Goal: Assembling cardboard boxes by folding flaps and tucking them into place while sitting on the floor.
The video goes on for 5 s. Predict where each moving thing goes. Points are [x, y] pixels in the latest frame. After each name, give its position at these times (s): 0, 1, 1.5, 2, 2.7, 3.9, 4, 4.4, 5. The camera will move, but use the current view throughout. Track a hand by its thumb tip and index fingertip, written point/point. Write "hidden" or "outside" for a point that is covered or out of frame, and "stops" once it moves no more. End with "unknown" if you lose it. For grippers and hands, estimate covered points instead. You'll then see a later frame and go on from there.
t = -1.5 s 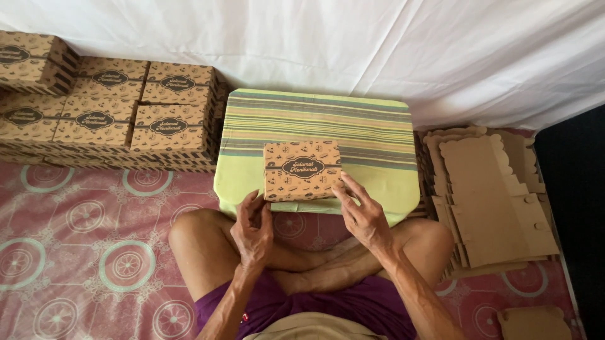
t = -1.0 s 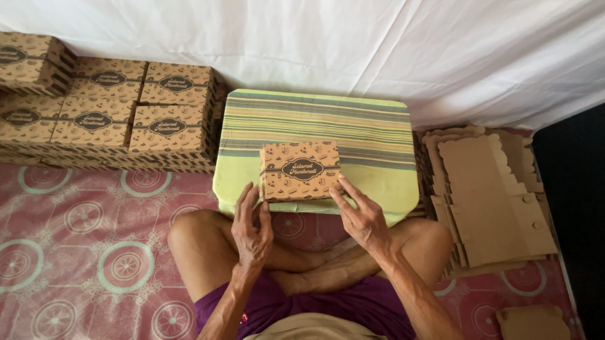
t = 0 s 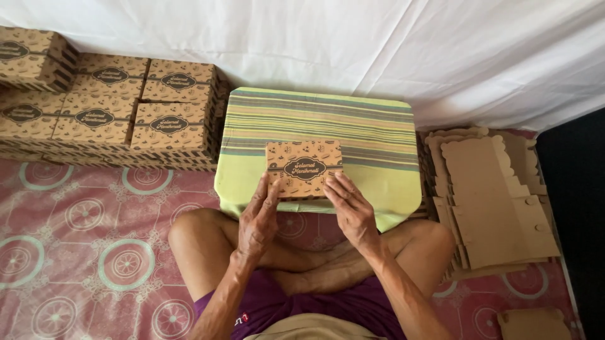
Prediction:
left hand: [273, 201]/[280, 182] [261, 207]/[255, 185] [268, 184]/[251, 167] [269, 186]/[255, 204] [273, 188]/[265, 202] [264, 198]/[274, 201] [261, 195]/[274, 200] [266, 193]/[265, 195] [274, 190]/[266, 178]
right hand: [333, 197]/[322, 190] [301, 196]/[294, 180] [296, 181]/[291, 155] [297, 176]/[289, 150] [297, 181]/[289, 156] [302, 197]/[292, 178] [302, 196]/[292, 180] [304, 195]/[293, 183] [353, 181]/[349, 172]

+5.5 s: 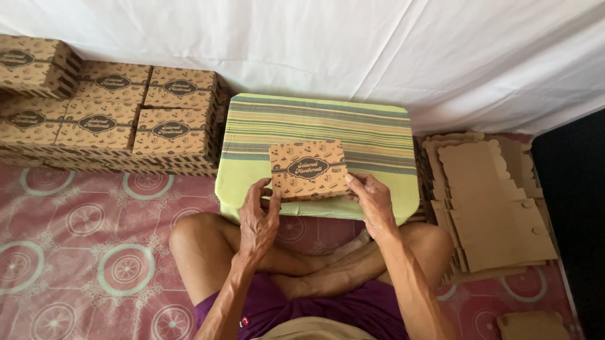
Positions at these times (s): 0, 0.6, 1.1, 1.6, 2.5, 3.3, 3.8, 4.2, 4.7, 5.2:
right hand: [345, 178]/[348, 174] [343, 174]/[345, 170] [343, 173]/[347, 171] [344, 176]/[351, 177] [346, 179]/[350, 178] [357, 179]/[355, 182] [358, 179]/[353, 180] [358, 188]/[355, 182] [351, 195]/[362, 176] [350, 195]/[362, 180]

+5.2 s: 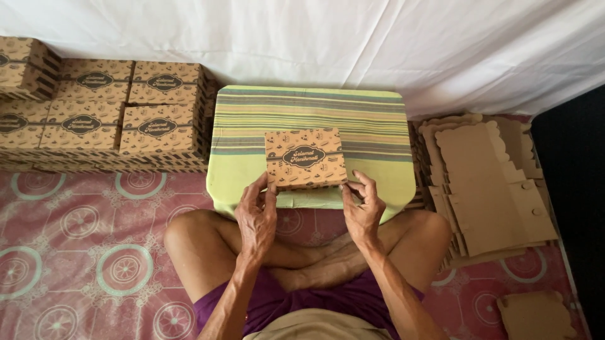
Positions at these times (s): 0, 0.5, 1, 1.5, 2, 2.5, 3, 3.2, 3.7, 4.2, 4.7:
left hand: [272, 186]/[266, 172] [279, 195]/[273, 166] [265, 188]/[247, 168] [262, 179]/[263, 183] [266, 179]/[258, 186] [267, 180]/[258, 182] [267, 181]/[256, 150] [262, 167]/[262, 145] [258, 142]/[266, 127] [262, 170]/[270, 154] [263, 186]/[250, 161]
right hand: [343, 187]/[354, 171] [337, 190]/[342, 167] [335, 189]/[337, 170] [341, 177]/[345, 181] [336, 180]/[342, 187] [333, 177]/[337, 180] [341, 178]/[344, 149] [337, 167]/[339, 147] [350, 143]/[341, 118] [347, 167]/[335, 146] [345, 181]/[332, 156]

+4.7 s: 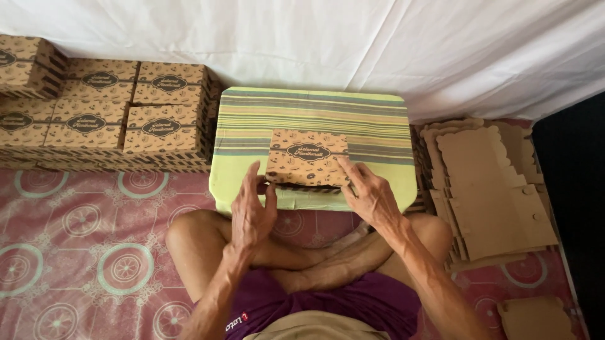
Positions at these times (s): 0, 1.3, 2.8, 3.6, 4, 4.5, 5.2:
left hand: [269, 185]/[257, 160] [278, 190]/[273, 166] [280, 176]/[276, 149] [304, 167]/[297, 140] [299, 135]/[294, 118] [275, 163]/[274, 139] [283, 150]/[278, 162]
right hand: [349, 182]/[337, 157] [346, 192]/[334, 167] [328, 176]/[327, 155] [310, 155]/[307, 129] [311, 153]/[308, 127] [307, 145]/[315, 124] [308, 143]/[317, 123]

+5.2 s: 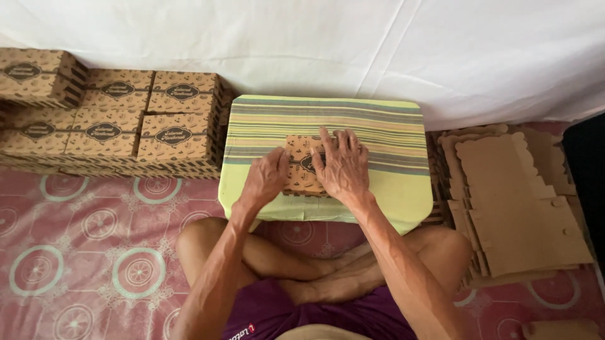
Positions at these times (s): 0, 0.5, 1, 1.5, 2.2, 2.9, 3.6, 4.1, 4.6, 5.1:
left hand: [289, 157]/[284, 170] [289, 140]/[285, 157] [288, 169]/[280, 185] [305, 194]/[312, 188] [338, 203]/[343, 200] [283, 198]/[287, 194] [318, 162]/[308, 138] [317, 164]/[310, 138] [316, 165]/[311, 137] [315, 165]/[303, 130]
right hand: [314, 151]/[323, 130] [315, 151]/[324, 130] [315, 150]/[324, 130] [326, 144]/[323, 130] [335, 149]/[327, 136] [337, 145]/[326, 134] [352, 153]/[360, 130] [359, 192]/[361, 170] [361, 153]/[362, 141] [341, 141]/[339, 144]

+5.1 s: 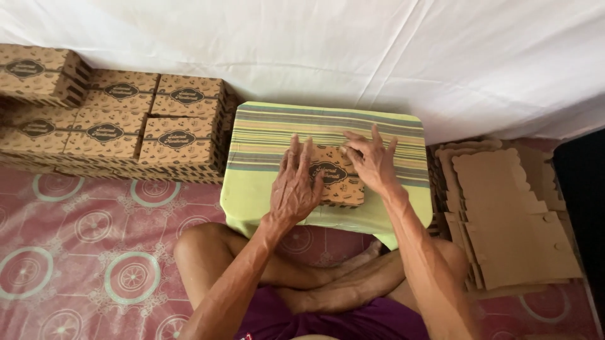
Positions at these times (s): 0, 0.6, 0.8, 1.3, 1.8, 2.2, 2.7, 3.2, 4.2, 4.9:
left hand: [321, 171]/[311, 136] [317, 172]/[294, 135] [323, 172]/[295, 136] [305, 165]/[290, 136] [294, 168]/[288, 148] [309, 196]/[305, 167] [184, 159]/[179, 163] [193, 153]/[185, 153] [290, 197]/[299, 183] [296, 204]/[293, 181]
right hand: [345, 148]/[343, 151] [303, 144]/[300, 141] [300, 145]/[298, 144] [352, 157]/[362, 129] [350, 161]/[360, 137] [327, 189]/[333, 161] [322, 200]/[330, 167] [323, 199]/[332, 166] [354, 204]/[346, 192] [350, 210]/[356, 191]

